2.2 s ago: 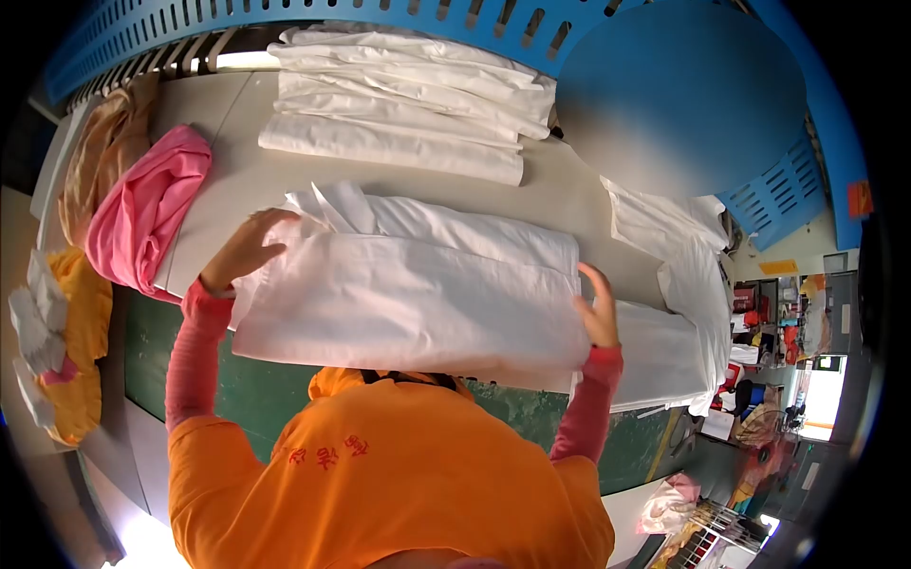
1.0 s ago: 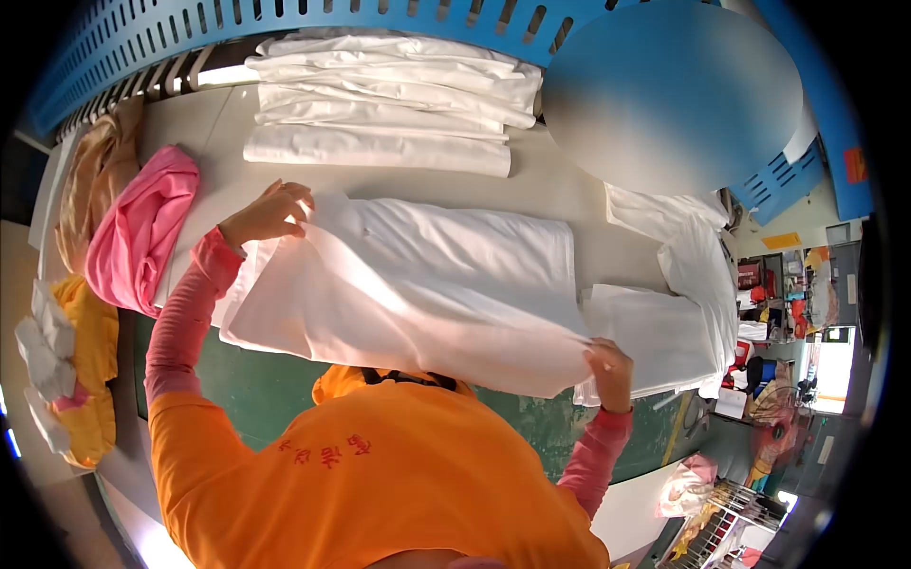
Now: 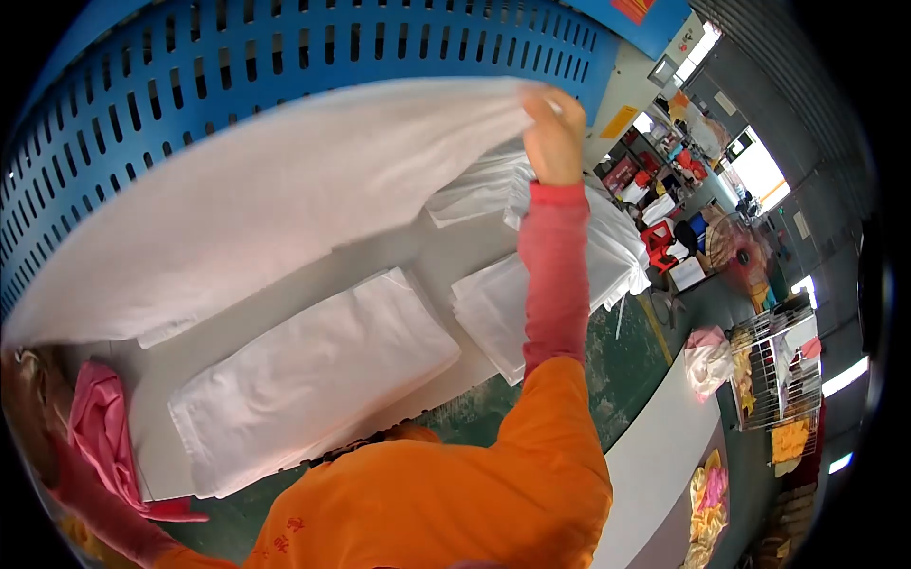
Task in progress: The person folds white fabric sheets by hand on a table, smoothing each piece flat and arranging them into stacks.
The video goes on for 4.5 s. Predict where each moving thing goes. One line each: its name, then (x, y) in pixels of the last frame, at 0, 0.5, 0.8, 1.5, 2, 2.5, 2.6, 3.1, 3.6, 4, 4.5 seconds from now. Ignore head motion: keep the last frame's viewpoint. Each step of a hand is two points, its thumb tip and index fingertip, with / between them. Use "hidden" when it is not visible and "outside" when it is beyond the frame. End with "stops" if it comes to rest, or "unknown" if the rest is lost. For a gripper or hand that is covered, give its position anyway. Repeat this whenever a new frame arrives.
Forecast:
white fabric sheet: (278, 199) (316, 378) (307, 357) (305, 379) (308, 367) stops
white fabric sheet: (229, 287) (229, 287) (229, 287) (229, 287) (229, 287) (229, 287) (229, 287) (229, 287) (229, 287) (229, 287) (202, 255)
left hand: (44, 426)/(40, 422) (139, 475)/(139, 471) (178, 419)/(169, 398) (179, 451)/(166, 422) (239, 414)/(218, 387) (224, 418)/(194, 395) (223, 417)/(193, 394) (215, 416)/(190, 393) unknown
right hand: (523, 102)/(521, 98) (484, 302)/(480, 297) (426, 284)/(420, 286) (426, 322)/(441, 319) (354, 349)/(348, 309) (395, 328)/(406, 291) (402, 332)/(414, 295) (406, 323)/(427, 291) (408, 325)/(427, 291) (399, 282)/(419, 248) (310, 194)/(317, 185)

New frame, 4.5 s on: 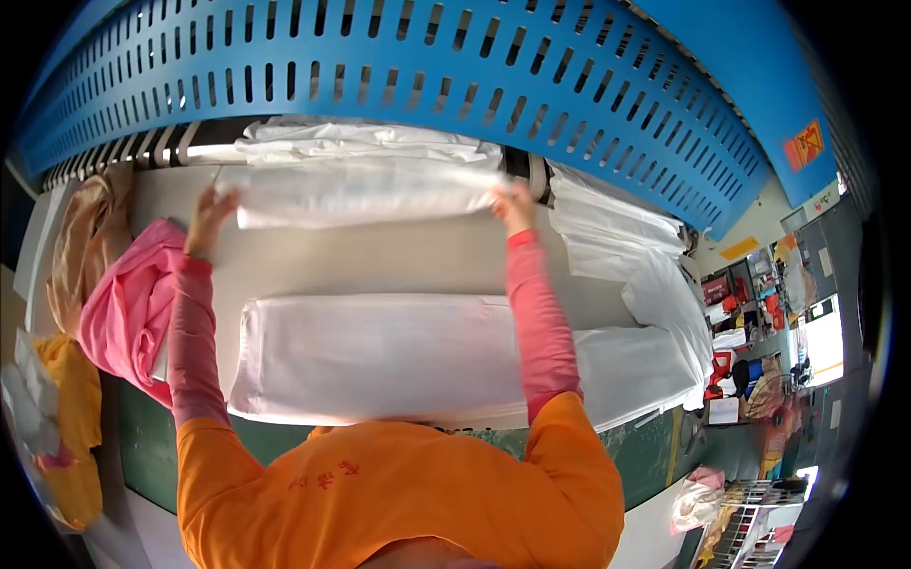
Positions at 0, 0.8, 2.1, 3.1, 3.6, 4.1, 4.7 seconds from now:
white fabric sheet: (367, 192) (366, 258) (419, 305) (428, 221) (399, 356) (388, 364) (388, 364)
white fabric sheet: (375, 202) (375, 202) (375, 202) (375, 202) (375, 202) (369, 237) (387, 294)
left hand: (229, 198)/(231, 191) (209, 296)/(204, 276) (257, 390)/(266, 371) (213, 193)/(221, 166) (257, 365)/(250, 336) (256, 277)/(249, 277) (230, 370)/(229, 339)
right hand: (495, 192)/(502, 186) (529, 243)/(519, 247) (576, 383)/(577, 375) (638, 244)/(625, 235) (534, 363)/(548, 348) (501, 245)/(512, 237) (590, 306)/(581, 275)

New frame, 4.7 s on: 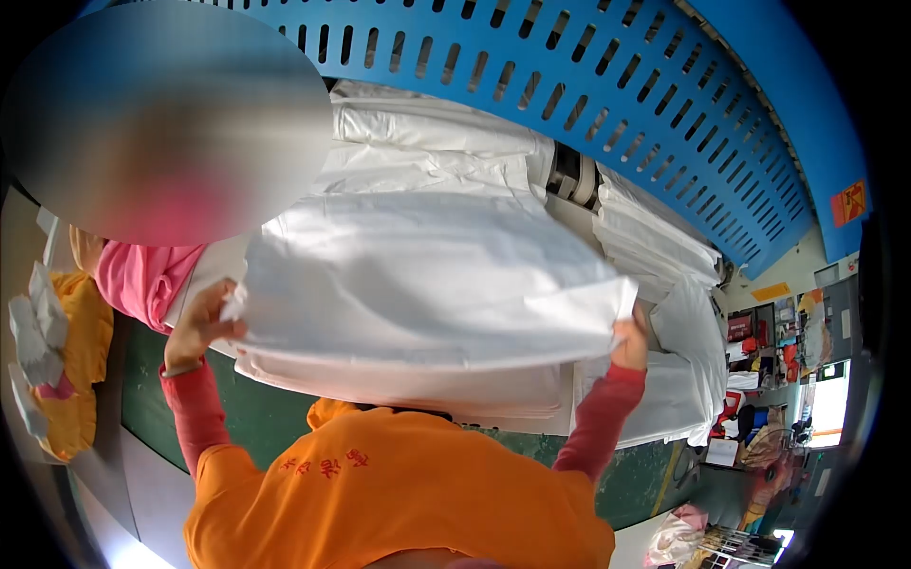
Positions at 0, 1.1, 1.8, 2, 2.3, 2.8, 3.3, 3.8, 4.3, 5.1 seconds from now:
white fabric sheet: (420, 277) (403, 207) (444, 163) (480, 140) (452, 275) (430, 286) (434, 180) (413, 345) stops
left hand: (242, 331)/(246, 298) (257, 204)/(262, 195) outside (175, 16)/(191, 6) (212, 305)/(215, 288) (301, 245)/(299, 247) (174, 161)/(187, 142) (278, 327)/(279, 295) (276, 230)/(265, 211) (234, 149)/(242, 137)
right hand: (623, 323)/(619, 290) (561, 241)/(555, 241) (728, 140)/(720, 135) (774, 199)/(761, 185) (646, 370)/(641, 364) (577, 297)/(567, 300) (679, 278)/(666, 268) (552, 370)/(568, 355) (557, 297)/(573, 278) (638, 233)/(642, 219)

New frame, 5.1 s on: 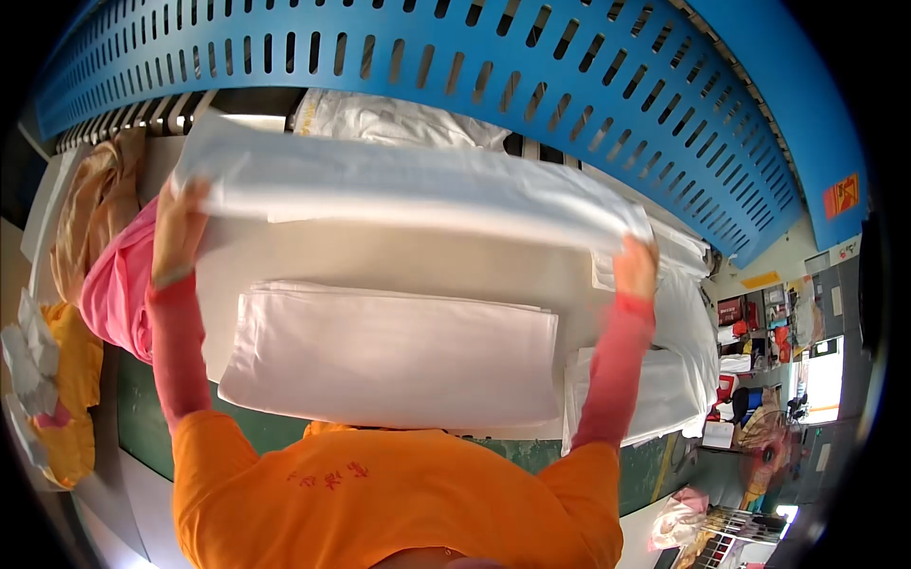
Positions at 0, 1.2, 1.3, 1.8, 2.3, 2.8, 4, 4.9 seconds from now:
white fabric sheet: (413, 182) (430, 361) (426, 348) (449, 352) (562, 319) (555, 386) (439, 300) (397, 392)
left hand: (197, 183)/(205, 167) (249, 396)/(260, 389) (268, 384)/(275, 379) (276, 366)/(270, 357) (136, 172)/(150, 160) (61, 298)/(76, 297) (181, 317)/(195, 295) (254, 265)/(235, 257)
right hand: (628, 242)/(632, 227) (568, 437)/(567, 433) (570, 418)/(572, 413) (564, 387)/(565, 383) (725, 314)/(727, 312) (732, 379)/(729, 392) (603, 333)/(602, 327) (536, 300)/(551, 281)

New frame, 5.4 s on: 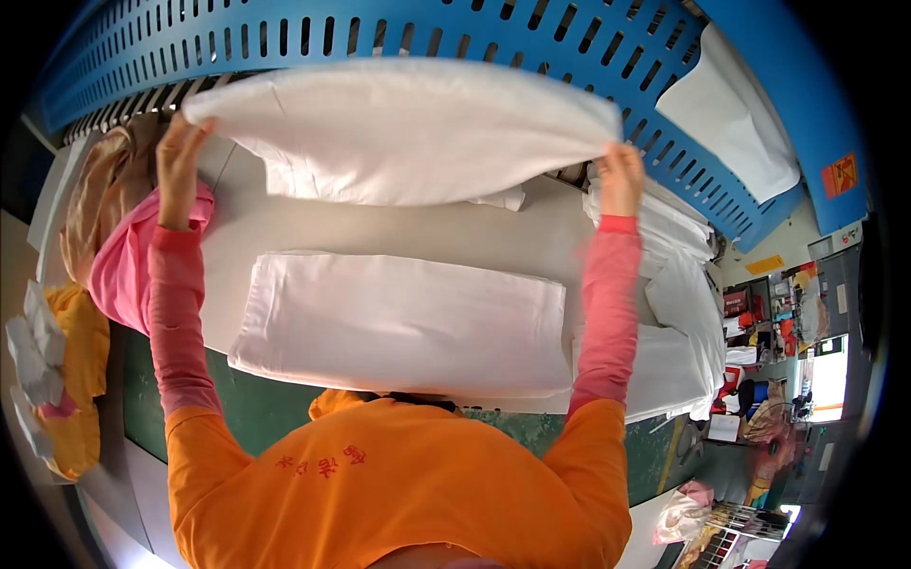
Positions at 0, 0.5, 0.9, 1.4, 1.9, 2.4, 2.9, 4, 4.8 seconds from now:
white sheet with yellow lettering: (406, 135) (410, 310) (409, 222) (434, 141) (466, 171) (470, 187) (450, 261) (438, 216) (405, 323)
left hand: (203, 133)/(209, 123) (202, 349)/(210, 346) (256, 255)/(263, 255) (196, 36)/(216, 27) (249, 109)/(270, 108) (281, 3)/outside (254, 284)/(259, 269) (214, 227)/(228, 218) unknown
right hand: (609, 152)/(610, 158) (609, 371)/(617, 365) (557, 241)/(551, 244) (678, 131)/(666, 118) (674, 225)/(677, 207) (709, 168)/(708, 160) (635, 348)/(626, 350) (626, 304)/(627, 313) (514, 296)/(521, 264)

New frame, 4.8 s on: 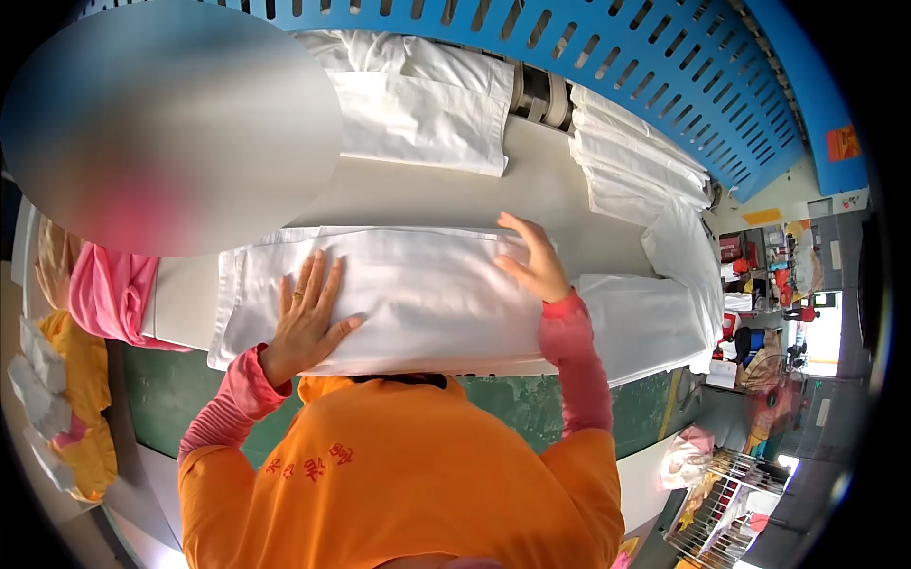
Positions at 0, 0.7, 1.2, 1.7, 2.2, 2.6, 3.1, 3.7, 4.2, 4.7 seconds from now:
white fabric sheet: (406, 114) (363, 104) (378, 172) (402, 292) (446, 289) (452, 272) (463, 273) (626, 228) (567, 96) (599, 344)
right hand: (499, 260)/(505, 223) (496, 153)/(503, 160) (619, 250)/(617, 238) (557, 292)/(558, 274) (583, 399)/(581, 391) (583, 352)/(579, 344) (599, 348)/(596, 345) (754, 278)/(762, 275) (779, 134)/(777, 141) (686, 393)/(693, 388)

